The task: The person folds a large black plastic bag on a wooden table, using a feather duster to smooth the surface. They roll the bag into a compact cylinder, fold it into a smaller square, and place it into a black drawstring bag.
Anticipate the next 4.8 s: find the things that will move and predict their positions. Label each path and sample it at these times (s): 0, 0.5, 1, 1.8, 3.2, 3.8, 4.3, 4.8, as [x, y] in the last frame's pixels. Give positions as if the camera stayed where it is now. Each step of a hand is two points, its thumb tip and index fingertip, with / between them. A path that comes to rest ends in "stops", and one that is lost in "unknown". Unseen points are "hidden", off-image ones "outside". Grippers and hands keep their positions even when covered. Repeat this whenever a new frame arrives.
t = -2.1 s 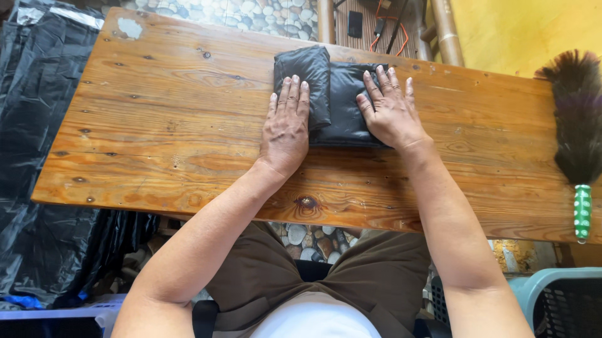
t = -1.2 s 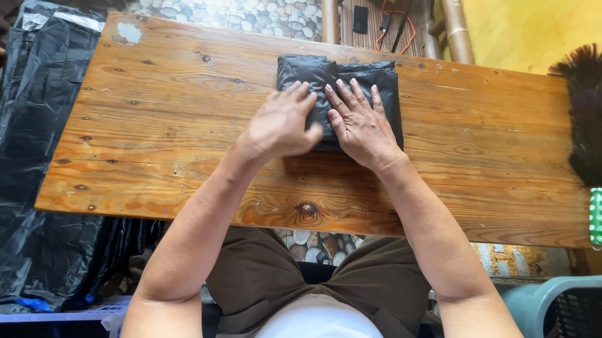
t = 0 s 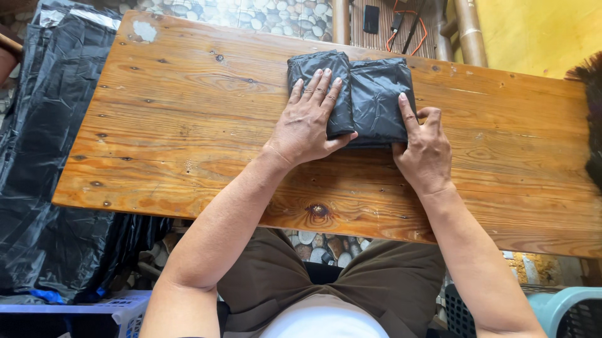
left hand: [357, 141]/[340, 81] [356, 139]/[338, 79] [359, 144]/[343, 90] [364, 151]/[343, 90] [357, 154]/[345, 89] [355, 156]/[344, 89] [363, 124]/[344, 88] [362, 123]/[344, 86]
right hand: [399, 138]/[402, 97] [409, 144]/[411, 101] [411, 141]/[415, 95] [410, 147]/[430, 106] [405, 129]/[416, 83] [363, 101]/[376, 79] [360, 104]/[374, 82] [353, 120]/[355, 92]

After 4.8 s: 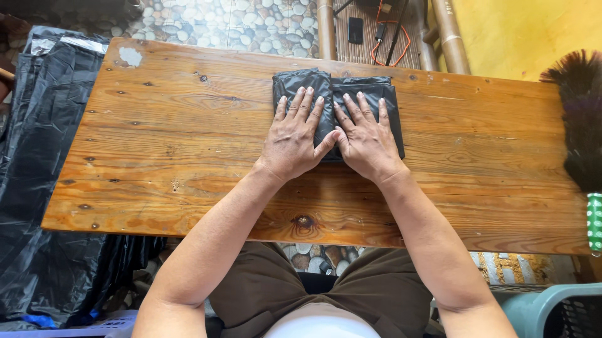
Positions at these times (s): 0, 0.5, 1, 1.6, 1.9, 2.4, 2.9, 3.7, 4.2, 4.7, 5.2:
folded black plastic bundle: [337, 115] [340, 112] [343, 110] [316, 100] [307, 96] [323, 99] [354, 87] [356, 89] [360, 82] [344, 94] [332, 101]
left hand: [340, 135]/[322, 100] [339, 134]/[320, 99] [341, 134]/[322, 101] [314, 124]/[309, 93] [309, 101]/[290, 87] [315, 106]/[287, 84] [338, 133]/[300, 72] [333, 124]/[313, 108] [330, 121]/[309, 103] [313, 111]/[306, 104] [300, 97]/[296, 108]
right hand: [333, 131]/[334, 104] [346, 122]/[352, 98] [389, 116]/[403, 110] [327, 136]/[337, 94] [326, 152]/[306, 111] [323, 115]/[344, 88] [346, 133]/[360, 95] [346, 146]/[355, 111] [341, 143]/[349, 119] [336, 148]/[343, 122] [327, 157]/[334, 130]

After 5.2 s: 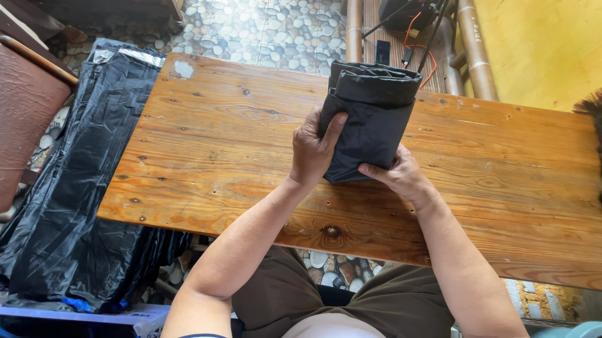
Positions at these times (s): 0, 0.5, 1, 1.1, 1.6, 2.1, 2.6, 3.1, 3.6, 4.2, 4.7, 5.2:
folded black plastic bundle: [369, 119] [381, 113] [389, 125] [394, 129] [418, 115] [389, 156] [393, 146] [390, 145] [386, 150] [372, 153] [367, 160] [358, 163]
left hand: [342, 114]/[336, 124] [361, 136]/[343, 97] [373, 146]/[353, 129] [376, 153]/[360, 129] [374, 159]/[363, 115] [367, 170]/[369, 130] [375, 164]/[363, 132] [377, 161]/[371, 132] [374, 150]/[362, 131] [366, 138]/[351, 124] [357, 125]/[339, 136] [349, 119]/[337, 135]
right hand: [359, 171]/[367, 147] [369, 163]/[380, 141] [399, 154]/[399, 115] [397, 148]/[404, 122] [427, 132]/[430, 107] [398, 178]/[409, 118] [401, 171]/[417, 130] [398, 169]/[410, 130] [386, 171]/[399, 118] [365, 165]/[384, 130] [362, 146]/[378, 128] [356, 129]/[372, 137]

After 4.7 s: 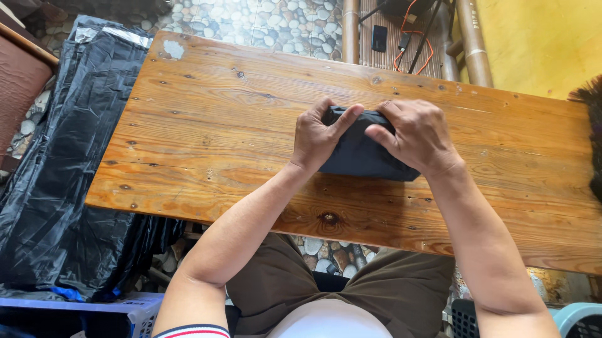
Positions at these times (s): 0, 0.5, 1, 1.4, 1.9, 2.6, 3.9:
folded black plastic bundle: [367, 146] [357, 149] [390, 113] [389, 112] [387, 114] [390, 143] [375, 143]
left hand: [358, 109]/[338, 120] [349, 103]/[336, 120] [394, 150]/[378, 130] [386, 137]/[377, 124] [387, 130]/[377, 117] [380, 121]/[358, 101] [354, 122]/[342, 103]
right hand: [363, 131]/[379, 113] [356, 113]/[372, 122] [450, 83]/[419, 111] [447, 87]/[412, 110] [442, 85]/[408, 109] [409, 87]/[404, 115] [352, 123]/[352, 103]

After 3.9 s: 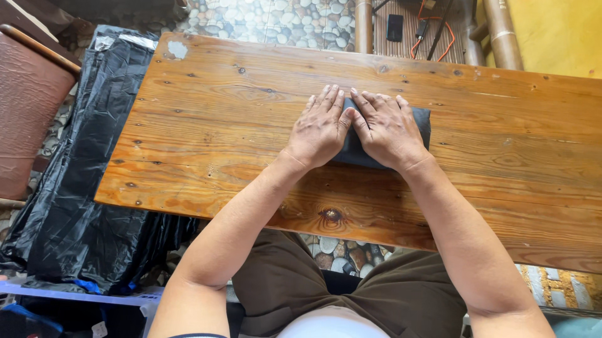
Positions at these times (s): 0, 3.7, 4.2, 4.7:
black pouch with blue trim: hidden outside outside [29, 200]
left hand: [352, 112]/[342, 94] outside outside [79, 180]/[76, 188]

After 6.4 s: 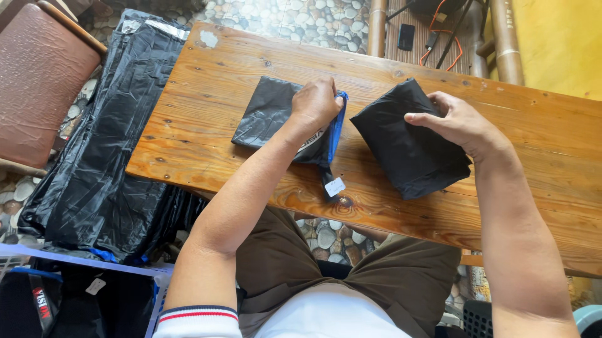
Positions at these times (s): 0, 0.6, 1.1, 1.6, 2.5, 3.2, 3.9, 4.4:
folded black plastic bundle: [411, 139] [411, 126] [409, 123] [406, 117] [408, 125] [406, 115] [406, 137] hidden
black pouch with blue trim: [287, 120] [310, 115] [310, 114] [321, 61] [356, 19] [411, 26] [441, 72] [433, 94]
left hand: [340, 98]/[333, 95] [361, 82]/[354, 78] [349, 74]/[354, 67] [386, 49]/[382, 47] [421, 86]/[428, 72] [393, 108]/[381, 65] [399, 123]/[392, 80] [400, 130]/[398, 83]
right hand: [407, 117]/[416, 107] [407, 113]/[417, 93] [404, 109]/[416, 87] [395, 113]/[404, 75] [397, 108]/[416, 58] [417, 108]/[447, 71] [428, 139]/[445, 103] [421, 140]/[441, 98]

